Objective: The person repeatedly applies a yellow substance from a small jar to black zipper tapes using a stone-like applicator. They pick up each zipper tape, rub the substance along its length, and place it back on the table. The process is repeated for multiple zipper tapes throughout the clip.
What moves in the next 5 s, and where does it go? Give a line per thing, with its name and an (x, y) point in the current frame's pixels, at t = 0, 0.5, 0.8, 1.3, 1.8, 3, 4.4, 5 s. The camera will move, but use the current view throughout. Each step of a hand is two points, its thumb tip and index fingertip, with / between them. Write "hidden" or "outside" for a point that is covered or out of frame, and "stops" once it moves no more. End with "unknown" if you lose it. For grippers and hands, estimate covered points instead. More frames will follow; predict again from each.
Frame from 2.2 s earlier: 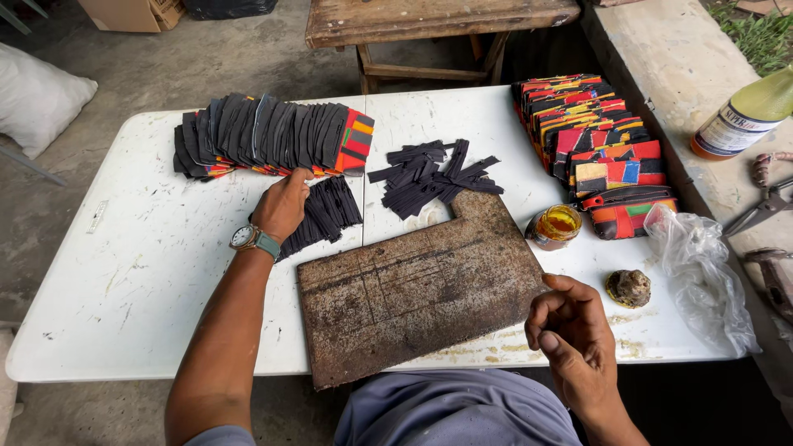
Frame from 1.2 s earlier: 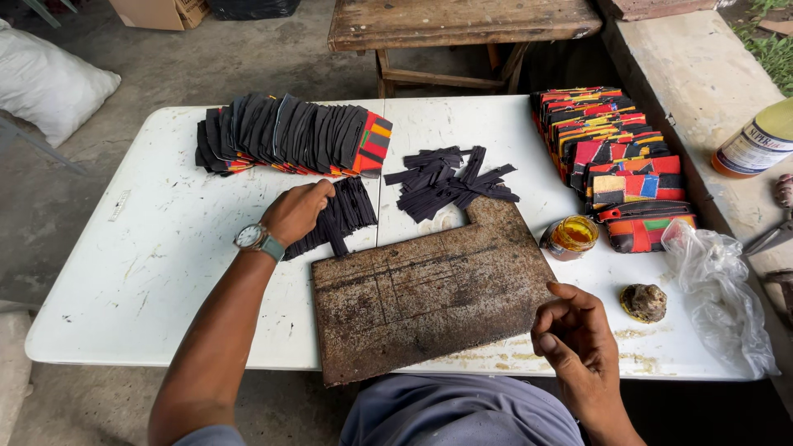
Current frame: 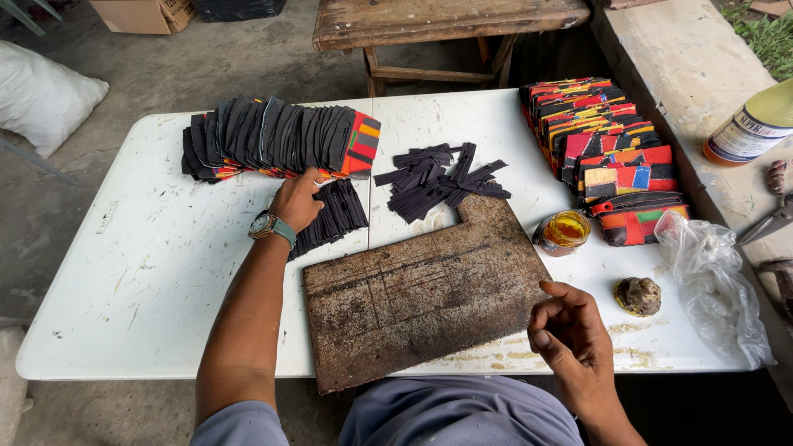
loose bunch of black zipper tapes: (439, 181) (439, 181) (439, 181) (442, 177) (449, 180) (475, 244) stops
black zipper tape: hidden hidden hidden hidden hidden (491, 174) (455, 183) (439, 211)
left hand: (323, 204)/(318, 180) (321, 209)/(312, 171) (311, 183)/(307, 160) (471, 186)/(474, 174) (456, 202)/(430, 145) (502, 192)/(472, 155) (448, 187)/(445, 181) (445, 215)/(441, 208)
right hand: (536, 336)/(544, 288) (533, 336)/(541, 289) (537, 332)/(544, 286) (530, 323)/(543, 283) (557, 314)/(572, 279) (556, 316)/(573, 279) (475, 318)/(494, 248) (598, 290)/(612, 250)

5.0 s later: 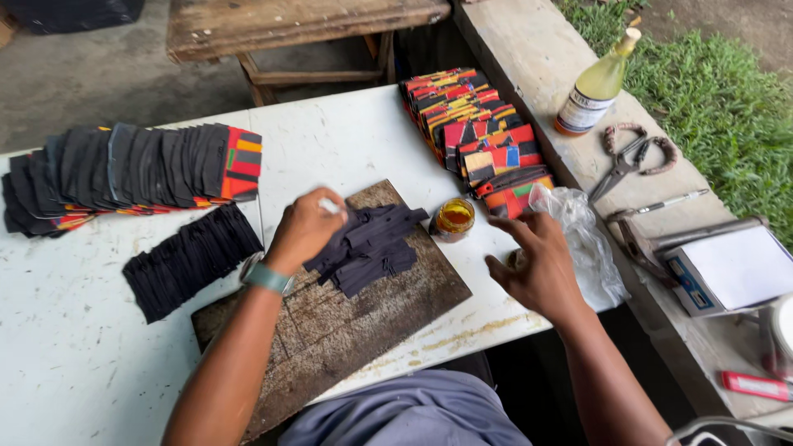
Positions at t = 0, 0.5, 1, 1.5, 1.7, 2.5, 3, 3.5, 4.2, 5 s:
black zipper tape: (337, 213) (412, 310) (428, 314) (440, 329) (447, 289) (447, 296) stops
left hand: (343, 216)/(338, 210) (411, 308)/(414, 300) (422, 320)/(423, 309) (437, 335)/(440, 326) (440, 300)/(440, 291) (441, 307)/(441, 296) (441, 307)/(441, 298) (439, 307)/(439, 298) (425, 313)/(419, 299) (418, 312)/(410, 307)
right hand: (490, 262)/(494, 223) (446, 240)/(448, 213) (464, 255)/(460, 215) (476, 258)/(468, 222) (495, 270)/(483, 237) (492, 308)/(476, 279) (500, 311)/(479, 284) (489, 366)/(479, 284) (470, 378)/(458, 297) (455, 370)/(438, 315)

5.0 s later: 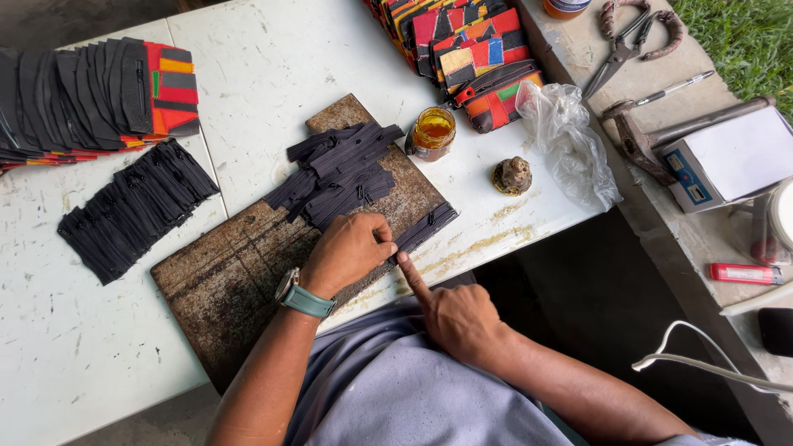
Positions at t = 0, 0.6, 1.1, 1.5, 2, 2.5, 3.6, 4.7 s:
left hand: (394, 246)/(384, 242) (393, 247)/(383, 243) (396, 243)/(385, 246) (395, 245)/(382, 245) (394, 249)/(380, 245) (394, 249)/(380, 245) (420, 212)/(441, 207) (434, 217)/(432, 212)
right hand: (437, 301)/(415, 248) (453, 146)/(447, 122) (449, 143)/(439, 117) (462, 303)/(454, 214) (443, 310)/(426, 232) (427, 316)/(403, 249) (468, 267)/(452, 210) (468, 243)/(516, 165)

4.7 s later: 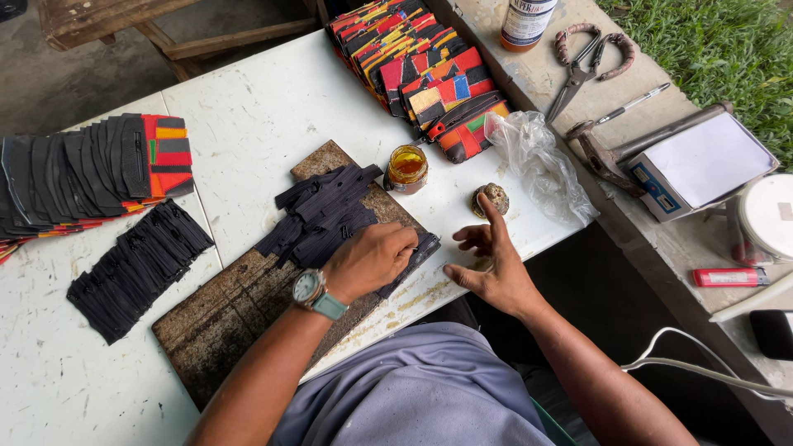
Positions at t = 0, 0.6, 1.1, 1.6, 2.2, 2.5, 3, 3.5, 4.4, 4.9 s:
black zipper tape: (410, 263) (403, 249) (394, 266) (406, 253) (397, 262) stops
left hand: (413, 249)/(410, 245) (377, 262)/(366, 245) (378, 280)/(367, 258) (392, 258)/(377, 244) (378, 268)/(360, 258) (376, 270)/(359, 255) (375, 273)/(361, 254) (381, 271)/(363, 257) (379, 269)/(361, 258) (379, 277)/(363, 256)
right hand: (446, 271)/(484, 194) (441, 241)/(457, 191) (423, 244)/(442, 188) (426, 236)/(446, 184) (431, 186)/(427, 161) (415, 177)/(405, 170) (447, 254)/(422, 215) (452, 273)/(426, 235) (438, 291)/(430, 253) (427, 172)/(402, 161)

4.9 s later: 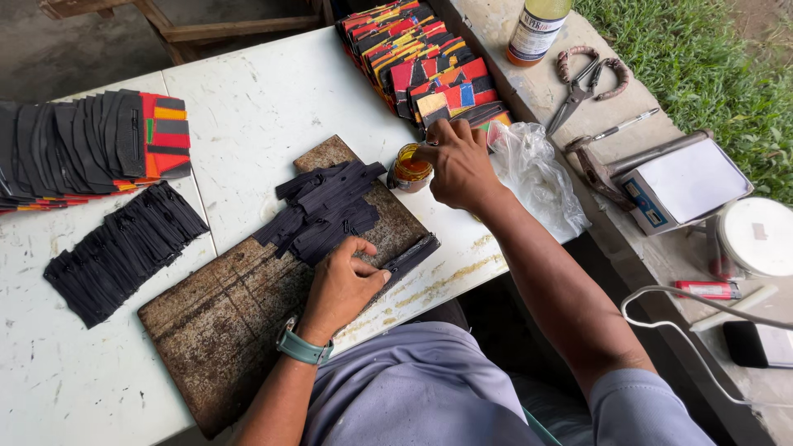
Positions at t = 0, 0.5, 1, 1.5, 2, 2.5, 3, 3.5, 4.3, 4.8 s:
right hand: (440, 174)/(415, 161) (462, 184)/(427, 166) (465, 315)/(442, 240) (448, 329)/(428, 252) (440, 180)/(429, 164) (433, 178)/(424, 161) (439, 343)/(427, 257) (419, 354)/(406, 273) (411, 344)/(387, 288) (455, 279)/(451, 237)

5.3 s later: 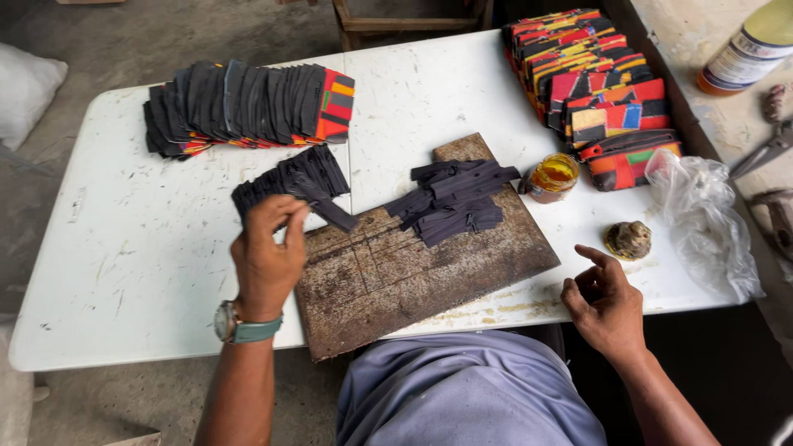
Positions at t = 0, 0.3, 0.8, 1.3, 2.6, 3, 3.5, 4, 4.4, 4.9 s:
black zipper tape: (325, 207) (240, 211) (266, 209) (265, 191) (273, 188) (275, 186) (277, 187) hidden hidden hidden
left hand: (305, 209)/(286, 197) (225, 210)/(198, 200) (242, 202)/(217, 195) (244, 187)/(222, 181) (271, 168)/(263, 155) (272, 168)/(265, 156) (279, 167)/(271, 153) (262, 162)/(243, 134) (436, 196)/(427, 187) (460, 181)/(452, 186)
right hand: (567, 284)/(580, 250) (564, 279)/(586, 243) (559, 269)/(586, 233) (555, 271)/(583, 234) (556, 269)/(580, 233) (555, 268)/(578, 233) (557, 270)/(577, 234) (553, 269)/(571, 234) (566, 205)/(573, 167) (537, 205)/(546, 173)

